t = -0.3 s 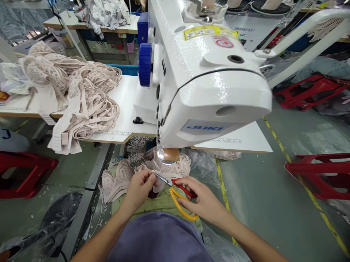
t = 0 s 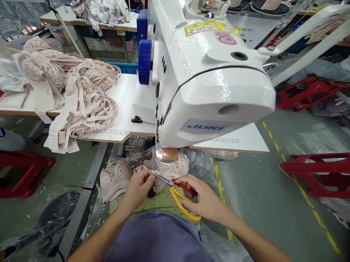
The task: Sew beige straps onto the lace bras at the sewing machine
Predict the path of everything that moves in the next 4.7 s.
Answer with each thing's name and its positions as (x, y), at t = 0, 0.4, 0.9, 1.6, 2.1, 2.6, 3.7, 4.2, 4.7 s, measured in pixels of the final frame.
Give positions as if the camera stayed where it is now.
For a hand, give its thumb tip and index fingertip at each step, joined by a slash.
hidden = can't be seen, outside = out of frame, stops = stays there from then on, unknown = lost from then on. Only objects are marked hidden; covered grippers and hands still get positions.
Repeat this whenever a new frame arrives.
red and yellow handled scissors: (177, 189) (178, 189) (177, 189) (203, 183) (177, 186) (177, 188) (226, 121) stops
beige lace bra: (167, 172) (168, 171) (168, 170) (169, 172) (171, 168) (170, 169) (174, 173) (179, 180) (175, 181)
left hand: (155, 174)/(155, 184) (156, 174)/(156, 185) (157, 172)/(156, 184) (155, 170)/(156, 179) (158, 170)/(158, 181) (157, 171)/(157, 182) (159, 174)/(158, 178) unknown
right hand: (181, 198)/(175, 184) (180, 195)/(175, 184) (181, 195)/(175, 184) (205, 189)/(200, 178) (184, 199)/(178, 183) (181, 193)/(177, 183) (179, 171)/(175, 171) (186, 180)/(182, 183) (182, 183)/(175, 185)

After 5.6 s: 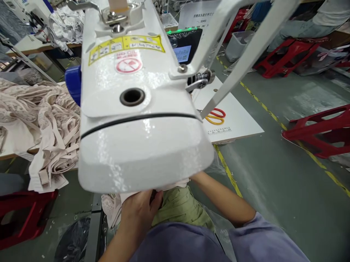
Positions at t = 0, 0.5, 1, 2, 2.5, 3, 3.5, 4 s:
beige lace bra: (167, 186) (169, 183) (172, 179) (158, 179) (158, 180) (180, 193) (188, 202) (175, 194)
left hand: (158, 192)/(157, 179) (158, 192)/(155, 172) (155, 191)/(151, 169) (158, 192)/(154, 170) (157, 195)/(140, 171) (189, 239)/(177, 204) (164, 220)/(166, 204) (170, 215)/(175, 220)

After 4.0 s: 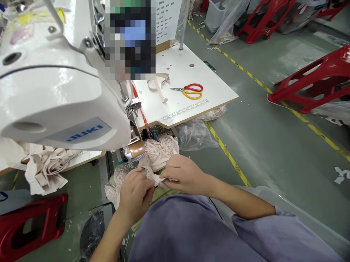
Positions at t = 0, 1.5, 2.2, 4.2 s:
beige lace bra: (154, 166) (133, 180) (114, 198) (122, 191)
left hand: (152, 183)/(155, 185) (122, 175)/(121, 180) (111, 192)/(107, 183) unknown
right hand: (164, 177)/(166, 182) (128, 208)/(122, 205) (117, 230)/(106, 228) (129, 202)/(138, 197)

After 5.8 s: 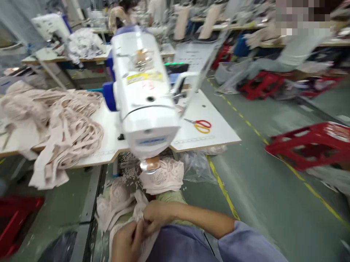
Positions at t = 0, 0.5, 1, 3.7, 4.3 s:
beige lace bra: (137, 222) (199, 207) (180, 177) (165, 186) (168, 181)
left hand: (136, 218)/(136, 230) (176, 182)/(174, 189) (171, 179)/(169, 182) (153, 164)/(156, 160) (154, 167)/(157, 162)
right hand: (145, 238)/(150, 225) (186, 160)/(187, 158) (185, 109)/(184, 111) (159, 144)/(157, 146) (155, 145)/(159, 146)

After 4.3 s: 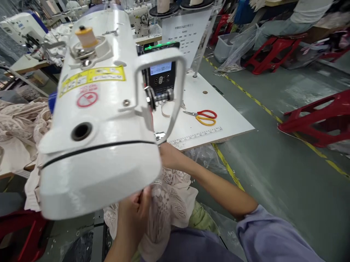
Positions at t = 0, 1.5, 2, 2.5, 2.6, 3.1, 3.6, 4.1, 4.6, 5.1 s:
beige lace bra: (167, 204) (168, 200) (168, 197) (171, 195) (173, 195) (163, 195) (163, 198) (163, 202) (190, 219) (167, 213)
left hand: (147, 187)/(152, 178) (161, 195)/(155, 178) (158, 192)/(154, 175) (158, 191)/(156, 176) (156, 193)/(153, 177) (134, 182)/(136, 190) (137, 182)/(138, 188) (138, 188)/(135, 201) (172, 239)/(169, 243) (124, 203)/(123, 200)

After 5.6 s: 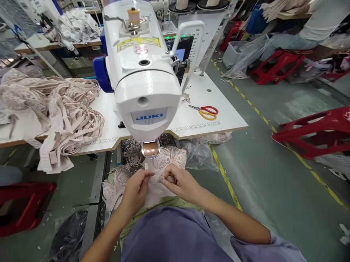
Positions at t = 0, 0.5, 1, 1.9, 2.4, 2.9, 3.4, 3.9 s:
beige lace bra: (157, 186) (161, 191) (160, 185) (160, 188) (154, 185) (161, 182) stops
beige strap: (163, 177) (160, 181) (169, 169) (152, 175) (153, 175) (162, 167) (164, 169) (165, 167)
left hand: (148, 176)/(154, 175) (156, 182)/(157, 187) (150, 180)/(155, 176) (150, 176)/(150, 179) (149, 172)/(151, 176) (152, 176)/(156, 174) (153, 173)/(156, 173) (153, 167)/(154, 172)
right hand: (162, 181)/(166, 178) (161, 185)/(160, 181) (164, 174)/(162, 175) (156, 181)/(158, 188) (155, 179)/(152, 183) (159, 166)/(160, 172) (162, 171)/(157, 174) (159, 164)/(157, 167)

